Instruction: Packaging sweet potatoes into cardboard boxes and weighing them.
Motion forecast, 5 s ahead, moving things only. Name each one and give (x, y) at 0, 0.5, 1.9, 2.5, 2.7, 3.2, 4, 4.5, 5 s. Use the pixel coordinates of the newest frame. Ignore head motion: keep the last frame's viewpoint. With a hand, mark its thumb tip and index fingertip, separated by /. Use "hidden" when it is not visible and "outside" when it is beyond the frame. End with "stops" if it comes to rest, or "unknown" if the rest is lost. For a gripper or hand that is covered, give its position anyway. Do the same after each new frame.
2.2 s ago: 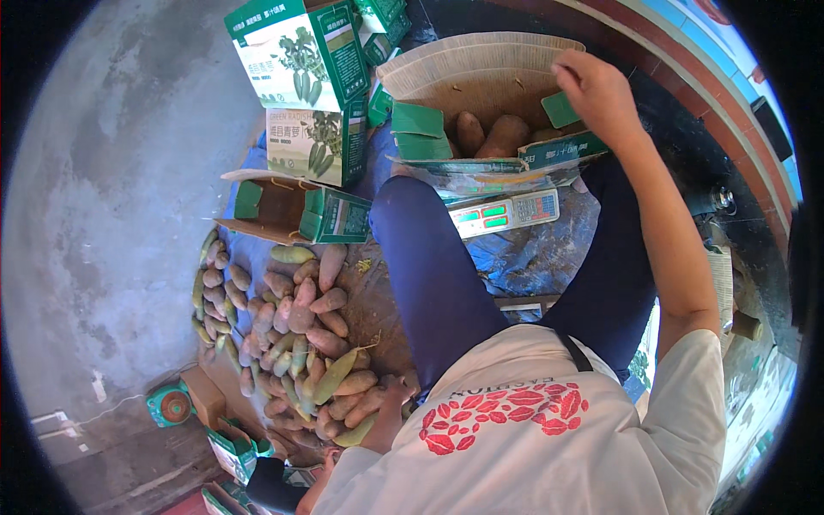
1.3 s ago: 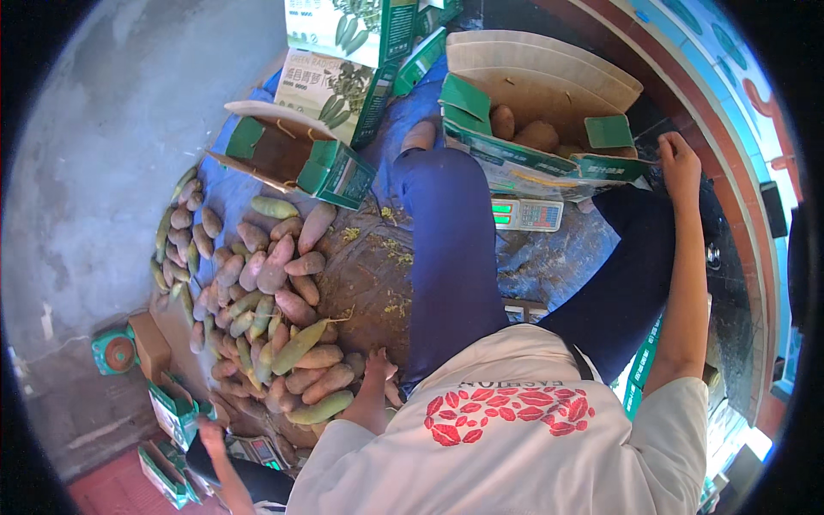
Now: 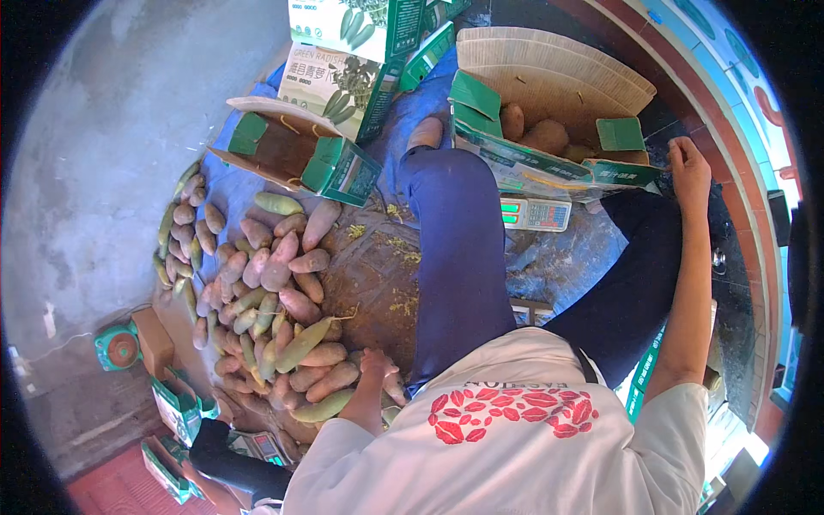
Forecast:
large long sweet potato: (393, 386) (385, 370) hidden (330, 216) (346, 136) (521, 110) (523, 140) stops
left hand: (397, 373)/(378, 348) (393, 376)/(381, 355) (376, 294)/(364, 284) (337, 236)/(305, 227) (343, 175)/(303, 155) (506, 108)/(491, 69) (453, 126)/(446, 87) (465, 123)/(462, 89) (477, 125)/(474, 90)
right hand: (674, 142)/(674, 145) (671, 141)/(672, 142) (670, 141)/(669, 143) (670, 144)/(666, 144) (668, 144)/(665, 144) (665, 142)/(662, 142) (655, 133)/(652, 134) (650, 126)/(650, 127) (659, 127)/(657, 125)

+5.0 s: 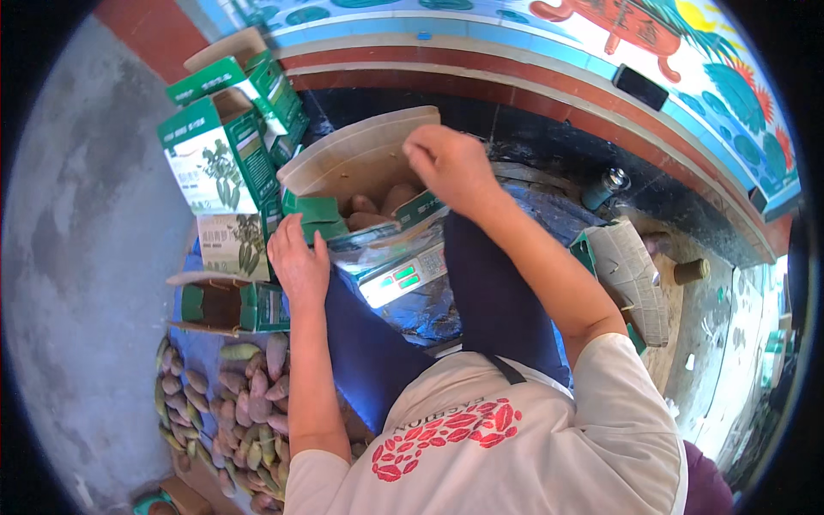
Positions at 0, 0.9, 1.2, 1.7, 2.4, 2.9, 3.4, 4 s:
green cardboard box of sweet potatoes: (367, 196) (367, 196) (367, 196) (367, 196) (367, 196) (367, 196) (381, 191) (376, 213)
green and white open cardboard box: (622, 283) (622, 283) (622, 283) (622, 283) (615, 308) (635, 338) (647, 296) (647, 296)
left hand: (318, 235)/(301, 214) (303, 255)/(285, 235) (309, 255)/(291, 234) (313, 251)/(296, 229) (306, 250)/(292, 230) (312, 256)/(293, 229) (345, 248)/(340, 239) (349, 249)/(343, 244)
right hand: (415, 150)/(418, 149) (430, 450)/(394, 408) (473, 354)/(436, 375) (590, 372)/(540, 319) (547, 273)/(550, 268) (577, 288)/(581, 286) (424, 117)/(425, 102) (399, 166)/(401, 163)

